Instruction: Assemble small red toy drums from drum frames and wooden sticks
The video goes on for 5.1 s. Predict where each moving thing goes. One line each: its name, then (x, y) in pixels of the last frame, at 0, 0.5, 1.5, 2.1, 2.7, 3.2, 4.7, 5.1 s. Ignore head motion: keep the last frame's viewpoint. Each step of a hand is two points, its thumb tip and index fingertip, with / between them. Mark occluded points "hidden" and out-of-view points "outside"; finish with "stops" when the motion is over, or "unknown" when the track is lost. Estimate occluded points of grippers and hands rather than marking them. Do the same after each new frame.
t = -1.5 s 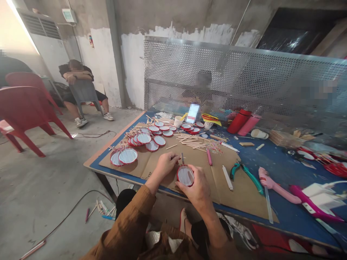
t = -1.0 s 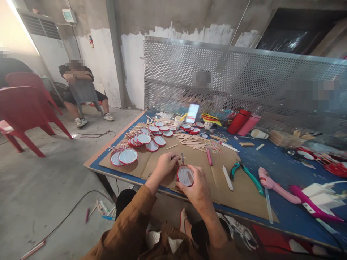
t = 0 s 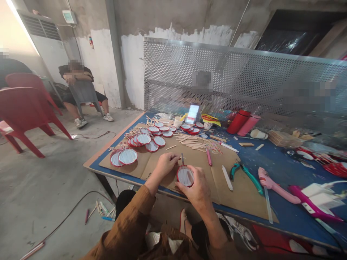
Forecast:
red toy drum with wooden handle: (185, 176) (185, 176) (186, 175) (185, 175) (193, 170) (186, 151) (130, 151) (130, 151)
left hand: (179, 157)/(178, 164) (180, 157)/(180, 163) (178, 155)/(177, 163) (179, 156)/(178, 164) (174, 151)/(177, 155) (182, 163)/(180, 168) unknown
right hand: (179, 180)/(187, 166) (179, 180)/(187, 166) (180, 179)/(188, 165) (180, 180)/(188, 165) (187, 172)/(195, 163) (190, 147)/(186, 148) (162, 152)/(161, 152) (176, 147)/(173, 146)

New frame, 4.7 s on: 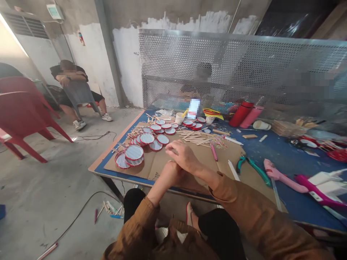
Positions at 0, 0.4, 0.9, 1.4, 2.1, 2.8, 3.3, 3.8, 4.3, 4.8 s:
thin wooden stick: hidden (175, 145) (186, 153) (219, 146) (227, 151) (227, 151) (227, 151) (227, 151) (226, 150) (222, 146)
right hand: (167, 151)/(166, 151) (180, 145)/(177, 143) (190, 153)/(188, 154) (223, 149)/(222, 150) (206, 144)/(202, 144) (183, 155)/(181, 154) (174, 168)/(168, 165) (179, 169)/(171, 166) (227, 151)/(229, 154) (224, 150)/(225, 151)

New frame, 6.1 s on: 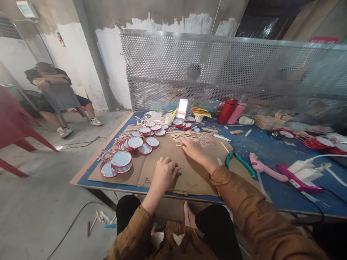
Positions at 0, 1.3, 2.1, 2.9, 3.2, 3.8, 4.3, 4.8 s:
red-rimmed white drum frame: hidden hidden (175, 153) (177, 167) (178, 166) (180, 170) stops
left hand: (178, 166)/(177, 168) (179, 169)/(178, 171) (172, 158)/(170, 153) (176, 162)/(174, 160) (176, 163)/(175, 161) (177, 165)/(178, 162) (178, 165)/(179, 163) (178, 164)/(176, 162)
right hand: (185, 146)/(182, 148) (189, 125)/(191, 129) (180, 155)/(179, 156) (214, 143)/(211, 144) (211, 142)/(208, 143) (211, 141)/(208, 143) (210, 141)/(205, 141) (217, 145)/(214, 147)

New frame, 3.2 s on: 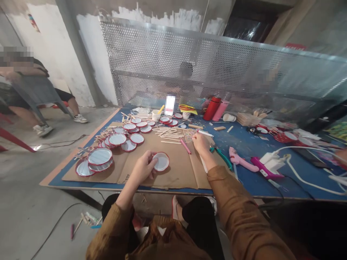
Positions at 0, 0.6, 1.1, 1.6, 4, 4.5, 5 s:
red-rimmed white drum frame: (160, 162) (163, 165) (163, 166) (162, 166) (163, 168) stops

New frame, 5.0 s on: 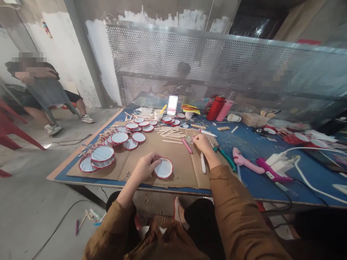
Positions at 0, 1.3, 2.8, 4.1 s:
red-rimmed white drum frame: (163, 168) (160, 168) (158, 169) (169, 177)
left hand: (161, 160)/(161, 160) (159, 158)/(156, 159) (161, 160)/(159, 159) (163, 167)/(164, 168)
right hand: (195, 140)/(195, 144) (161, 152)/(160, 154) (163, 147)/(163, 152) (171, 191)/(169, 188)

